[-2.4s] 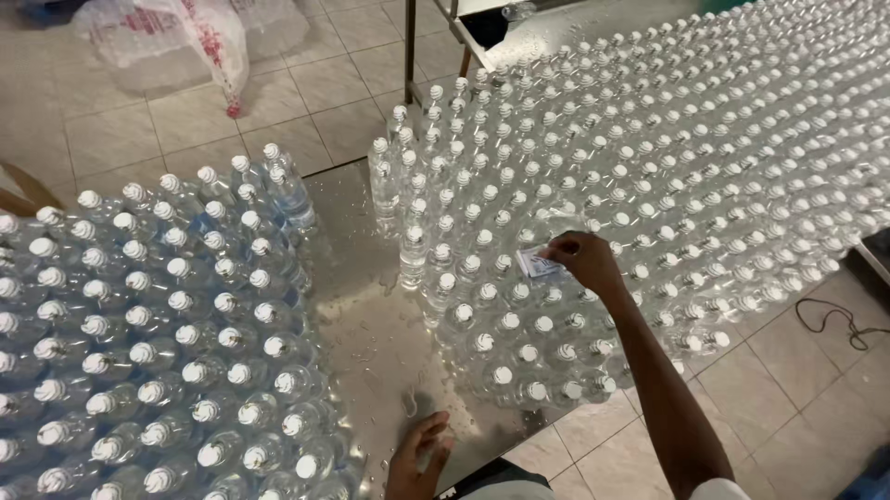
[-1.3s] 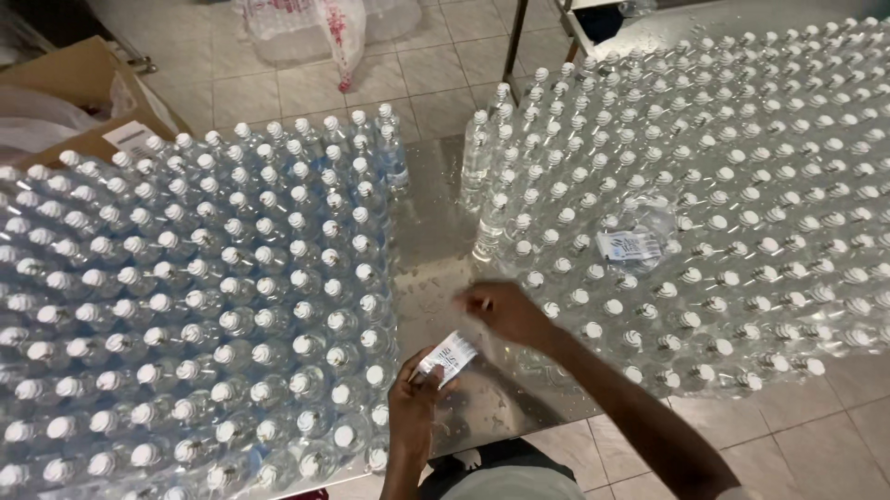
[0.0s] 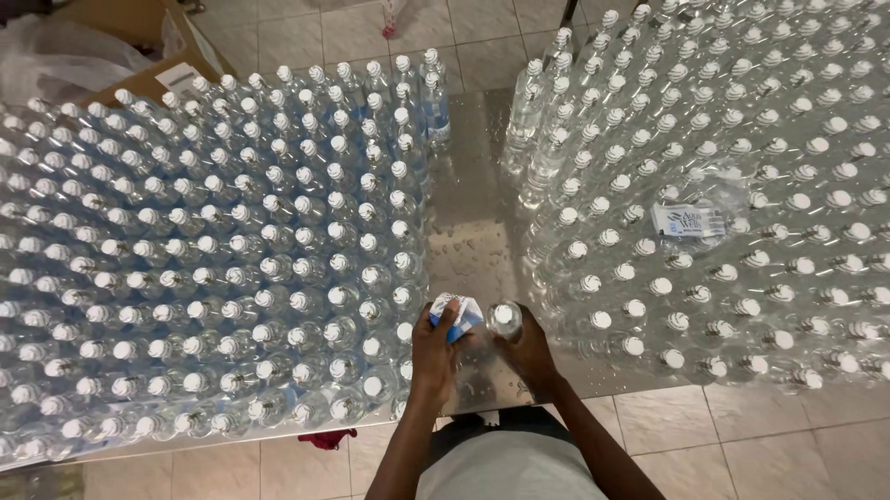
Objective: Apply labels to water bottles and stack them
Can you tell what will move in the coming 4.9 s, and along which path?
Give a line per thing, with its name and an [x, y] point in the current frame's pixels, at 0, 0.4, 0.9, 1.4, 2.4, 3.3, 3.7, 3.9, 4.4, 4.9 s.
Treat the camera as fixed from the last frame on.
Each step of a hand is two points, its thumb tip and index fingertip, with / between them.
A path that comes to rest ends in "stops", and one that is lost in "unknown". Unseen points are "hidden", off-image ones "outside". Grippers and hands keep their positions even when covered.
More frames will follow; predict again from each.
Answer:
clear water bottle with white cap: [506, 322] [497, 328] [505, 329] [487, 322] [482, 315] [455, 164] [439, 126] stops
blue and white label sleeve: [455, 315] [454, 306] [480, 303] [493, 334] [493, 345] [458, 184] [447, 162] [441, 151] stops
left hand: [453, 300]/[453, 313] [457, 301]/[455, 309] [489, 319]/[454, 282] [488, 312]/[464, 264] [485, 306]/[468, 277] [466, 341]/[441, 307] [473, 359]/[463, 336] [487, 347]/[482, 324] [541, 351]/[545, 331] [523, 368]/[532, 346]
right hand: [481, 340]/[499, 311] [508, 359]/[522, 316] [509, 362]/[524, 322] [493, 372]/[521, 299] [483, 373]/[493, 306] [442, 166]/[458, 134] [427, 142]/[460, 104] [517, 166]/[513, 167] [694, 219]/[700, 217] [708, 215]/[709, 216]

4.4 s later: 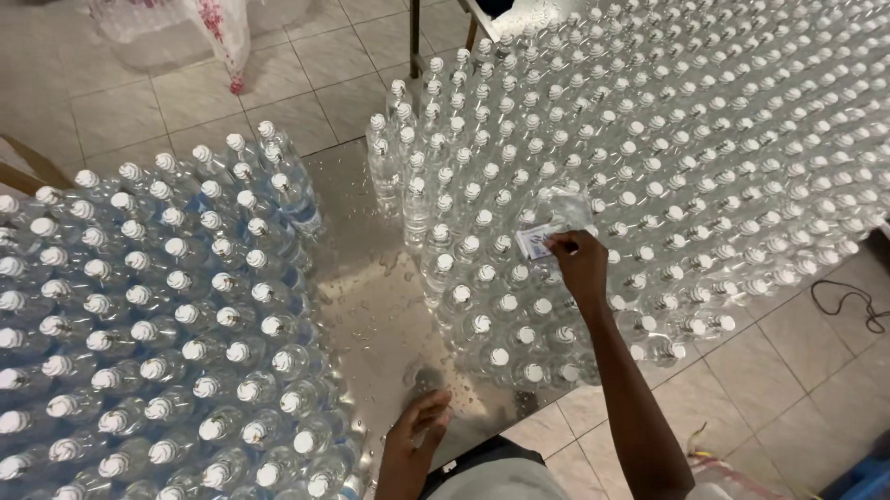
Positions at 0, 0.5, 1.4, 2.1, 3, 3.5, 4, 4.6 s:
clear water bottle with white cap: [492, 361] [492, 361] [498, 359] [450, 400] [404, 404] [407, 436] [388, 418] [391, 434]
blue and white label sleeve: [540, 242] [542, 241] [388, 435] [381, 423] [409, 424] [408, 450] [411, 466] [411, 473]
left hand: [445, 419]/[445, 394] [434, 441]/[437, 412] [391, 427]/[390, 408] [370, 410]/[375, 414] [417, 423]/[409, 396] [417, 411]/[383, 360] [382, 387]/[353, 345] [401, 411]/[361, 360]
right hand: [547, 242]/[552, 238] [557, 235]/[560, 234] [486, 376]/[493, 349] [424, 437]/[446, 375] [402, 466]/[422, 366] [401, 445]/[400, 377] [412, 483]/[388, 440] [420, 463]/[413, 391]

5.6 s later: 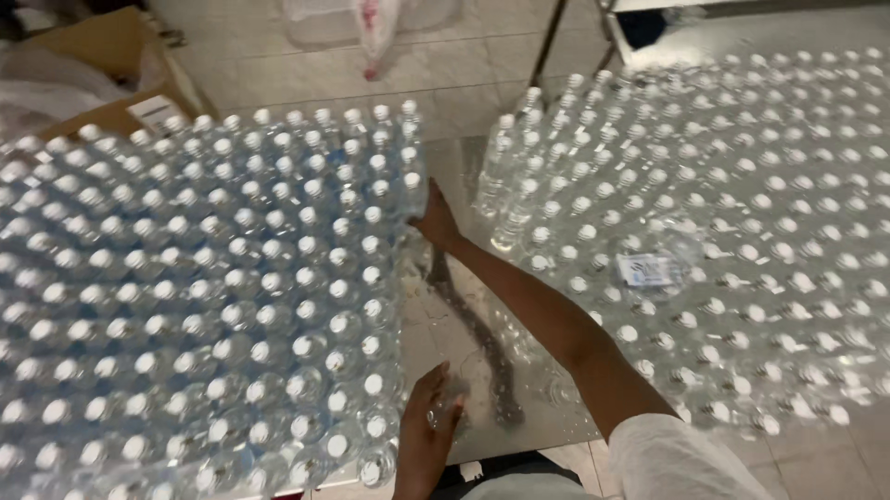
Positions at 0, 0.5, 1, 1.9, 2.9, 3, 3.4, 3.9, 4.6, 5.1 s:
clear water bottle with white cap: [553, 342] [553, 342] [553, 342] [554, 337] [501, 386] [494, 393] [487, 381] [480, 368] [462, 365] [461, 368]
blue and white label sleeve: [437, 272] [423, 222] stops
blue and white label sleeve: [649, 269] [648, 271] [661, 266] [478, 391] [446, 372] [444, 368] [471, 358] [495, 391] [477, 406] [476, 411]
right hand: [406, 217]/[432, 177] [646, 289]/[662, 281] [673, 276]/[679, 274] [552, 332]/[561, 314] [488, 409]/[504, 373] [491, 420]/[510, 379] [487, 419]/[503, 375] [478, 427]/[510, 346] [473, 411]/[467, 361] [468, 429]/[469, 368]

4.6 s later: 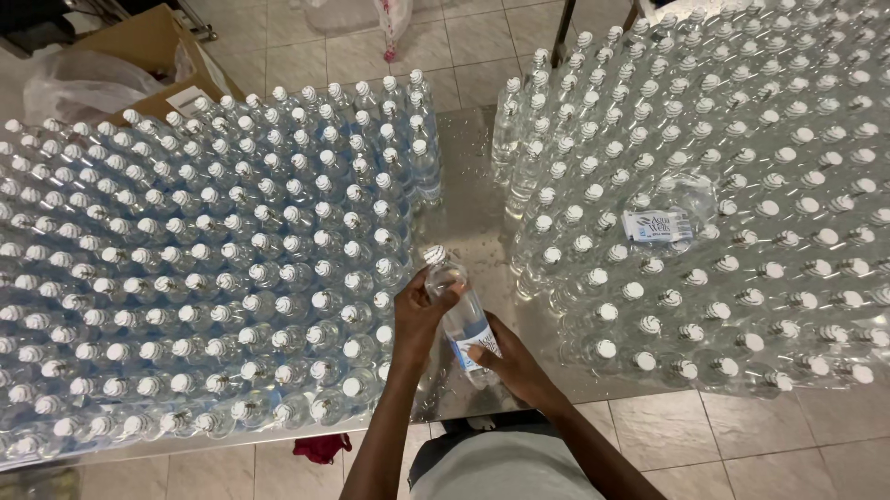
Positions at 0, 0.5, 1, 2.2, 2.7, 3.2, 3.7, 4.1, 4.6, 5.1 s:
clear water bottle with white cap: [462, 314] [461, 317] [462, 298] [421, 195] [421, 195] [421, 195] [421, 195] hidden hidden hidden
clear water bottle with white cap: [594, 353] [594, 353] [594, 353] [594, 353] [594, 353] [594, 353] [584, 357] [540, 349] [498, 348] [483, 343]
blue and white label sleeve: [474, 349] [475, 354] [465, 315] [427, 211] [427, 211] [427, 211] [427, 211] hidden hidden hidden
blue and white label sleeve: hidden hidden [641, 225] [649, 214] [654, 217] [508, 332] [489, 345] [472, 333] [479, 324] [485, 347]
left hand: [454, 290]/[441, 265] [450, 296]/[438, 273] [481, 311]/[450, 264] [498, 337]/[495, 308] [511, 329]/[513, 308] [500, 334]/[500, 315] [490, 339]/[491, 331] [467, 319]/[469, 319] [472, 321]/[465, 303] [481, 325]/[478, 295]
right hand: [468, 351]/[466, 310] [464, 367]/[468, 316] [456, 329]/[465, 265] [645, 221]/[657, 220] [662, 232]/[661, 232] [534, 365]/[548, 348] [562, 357]/[608, 359] [531, 361]/[557, 334] [493, 373]/[517, 328] [474, 367]/[509, 299]

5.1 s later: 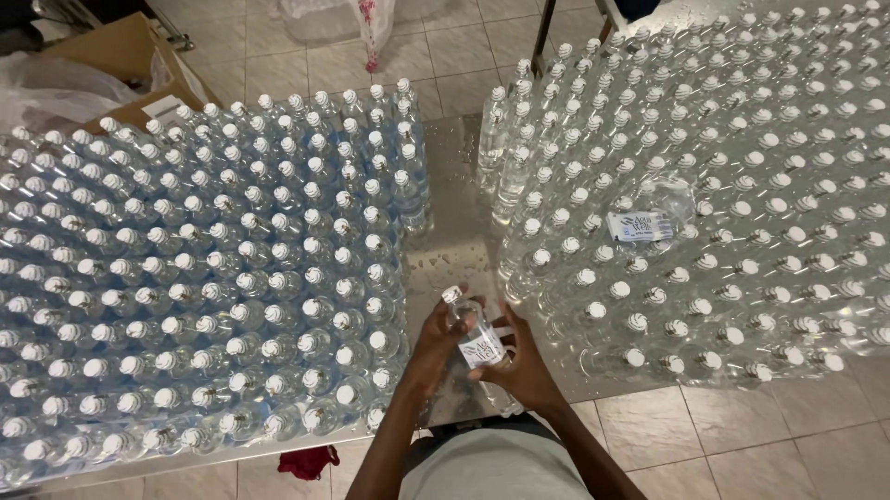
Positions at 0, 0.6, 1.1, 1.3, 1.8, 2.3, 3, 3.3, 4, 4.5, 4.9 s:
clear water bottle with white cap: [480, 344] [466, 318] [475, 320] [458, 292] [410, 227] stops
clear water bottle with white cap: [530, 271] [530, 271] [530, 271] [530, 271] [530, 271] [530, 271] [530, 271] [530, 271] [530, 271] [538, 270] [527, 322]
blue and white label sleeve: [481, 349] [483, 358] [477, 354] [465, 331] [439, 282] [417, 242] stops
blue and white label sleeve: hidden hidden hidden hidden [640, 228] [634, 224] [644, 223] [557, 310] [533, 345] [486, 348] [466, 330]
left hand: [478, 326]/[473, 297] [457, 290]/[445, 262] [502, 316]/[474, 272] [473, 296]/[442, 263] [510, 402]/[522, 395] [556, 454]/[552, 461] [546, 466]/[553, 459] [544, 354]/[543, 318] [543, 348]/[532, 329] [484, 341]/[484, 336] [464, 325]/[457, 327]
right hand: [473, 369]/[503, 301] [475, 364]/[461, 330] [471, 348]/[485, 297] [457, 306]/[463, 269] [399, 240]/[415, 205] [638, 231]/[646, 218] [673, 214]/[669, 215] [581, 318]/[576, 319] [612, 392]/[655, 371] [539, 274]/[541, 255] [518, 321]/[523, 300]

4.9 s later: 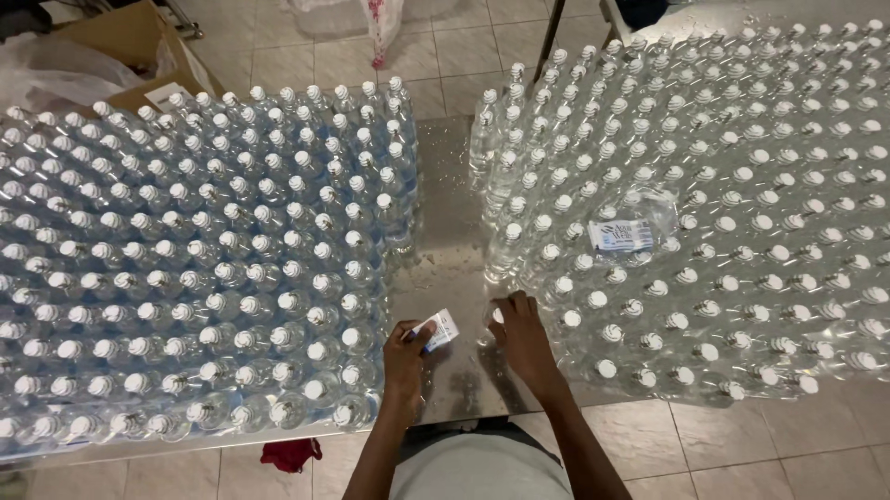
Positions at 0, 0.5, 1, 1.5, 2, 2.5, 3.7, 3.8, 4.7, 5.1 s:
clear water bottle with white cap: [499, 324] [477, 335] [461, 335] [459, 340] [458, 354] [438, 337] [428, 347] [437, 337] [451, 287] [394, 257]
blue and white label sleeve: [435, 329] [421, 307] [429, 306] [446, 325] [457, 359] [442, 373] [415, 386] [422, 375] [434, 303] hidden
left hand: [431, 324]/[425, 326] [414, 302]/[416, 302] [428, 313]/[421, 300] [441, 333]/[436, 309] [458, 327]/[437, 295] [430, 322]/[413, 289] [420, 352]/[409, 301] [430, 344]/[418, 294] [412, 328]/[411, 317] [411, 339]/[415, 327]
right hand: [488, 323]/[494, 302] [463, 355]/[481, 322] [459, 371]/[474, 321] [452, 381]/[473, 325] [455, 375]/[460, 316] [421, 393]/[423, 344] [412, 386]/[429, 332] [423, 363]/[439, 308] [434, 288]/[460, 259] [375, 260]/[396, 231]

